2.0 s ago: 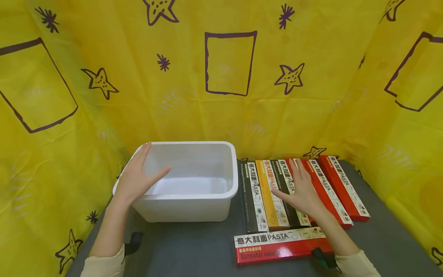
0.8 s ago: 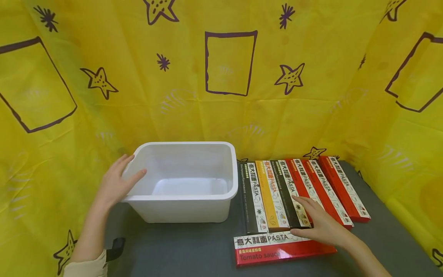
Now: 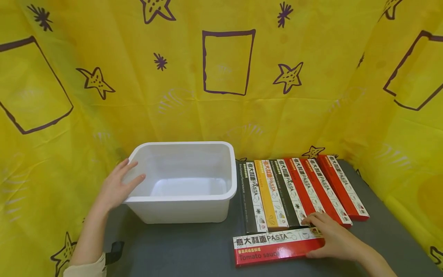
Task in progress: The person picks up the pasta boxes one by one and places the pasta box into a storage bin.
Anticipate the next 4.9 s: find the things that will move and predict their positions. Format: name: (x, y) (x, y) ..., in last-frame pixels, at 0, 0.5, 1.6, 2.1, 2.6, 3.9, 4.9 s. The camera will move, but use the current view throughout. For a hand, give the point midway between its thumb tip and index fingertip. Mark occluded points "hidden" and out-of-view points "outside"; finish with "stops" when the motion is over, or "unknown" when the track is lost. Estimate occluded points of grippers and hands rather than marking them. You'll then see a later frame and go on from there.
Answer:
red and white pasta box: (283, 245) (284, 246) (279, 244) (275, 228) (252, 197) (203, 175) (192, 184)
right hand: (302, 242) (303, 246) (304, 244) (302, 230) (282, 200) (226, 167) (190, 178)

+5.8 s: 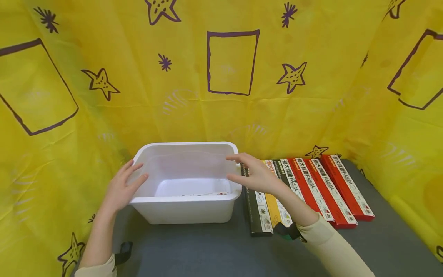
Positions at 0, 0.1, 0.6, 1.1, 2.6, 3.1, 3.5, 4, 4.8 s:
right hand: (225, 169) (233, 170) (264, 182) (290, 189) (352, 197) (355, 199) (357, 200) stops

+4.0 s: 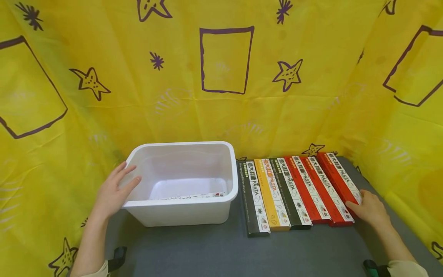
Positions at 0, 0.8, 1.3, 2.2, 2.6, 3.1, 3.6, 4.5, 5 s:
red and white pasta box: (341, 182) (343, 181) (346, 182) (332, 171) (316, 168) (296, 168) (278, 166) (237, 170) (218, 172)
right hand: (355, 198) (355, 202) (362, 194) (352, 185) (337, 182) (318, 179) (302, 177) (262, 174) (238, 170)

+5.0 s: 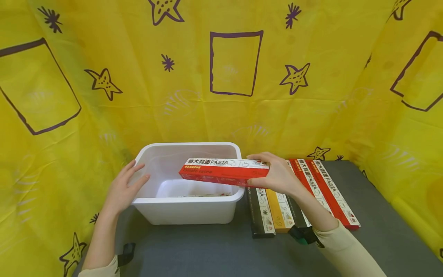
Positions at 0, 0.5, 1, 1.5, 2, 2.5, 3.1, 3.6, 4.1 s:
red and white pasta box: (225, 172) (208, 175) (198, 175) (194, 186) stops
right hand: (245, 170) (221, 165) (205, 165) (212, 158) (243, 163) (266, 179) (290, 192) (304, 199) (319, 205)

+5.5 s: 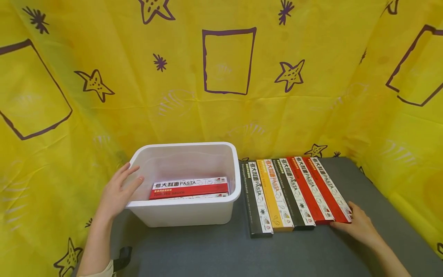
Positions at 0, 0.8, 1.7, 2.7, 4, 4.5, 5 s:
red and white pasta box: (327, 189) (328, 190) (330, 189) (325, 175) (285, 165) (269, 163) (243, 166)
right hand: (337, 216) (340, 213) (344, 206) (342, 196) (304, 184) (292, 182) (268, 182)

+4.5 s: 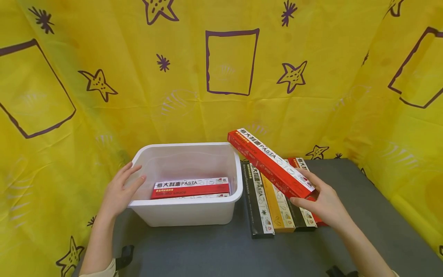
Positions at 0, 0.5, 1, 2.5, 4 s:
red and white pasta box: (271, 164) (245, 166) (216, 169) (190, 194) (190, 194)
right hand: (293, 183) (269, 182) (241, 172) (246, 172) (303, 199)

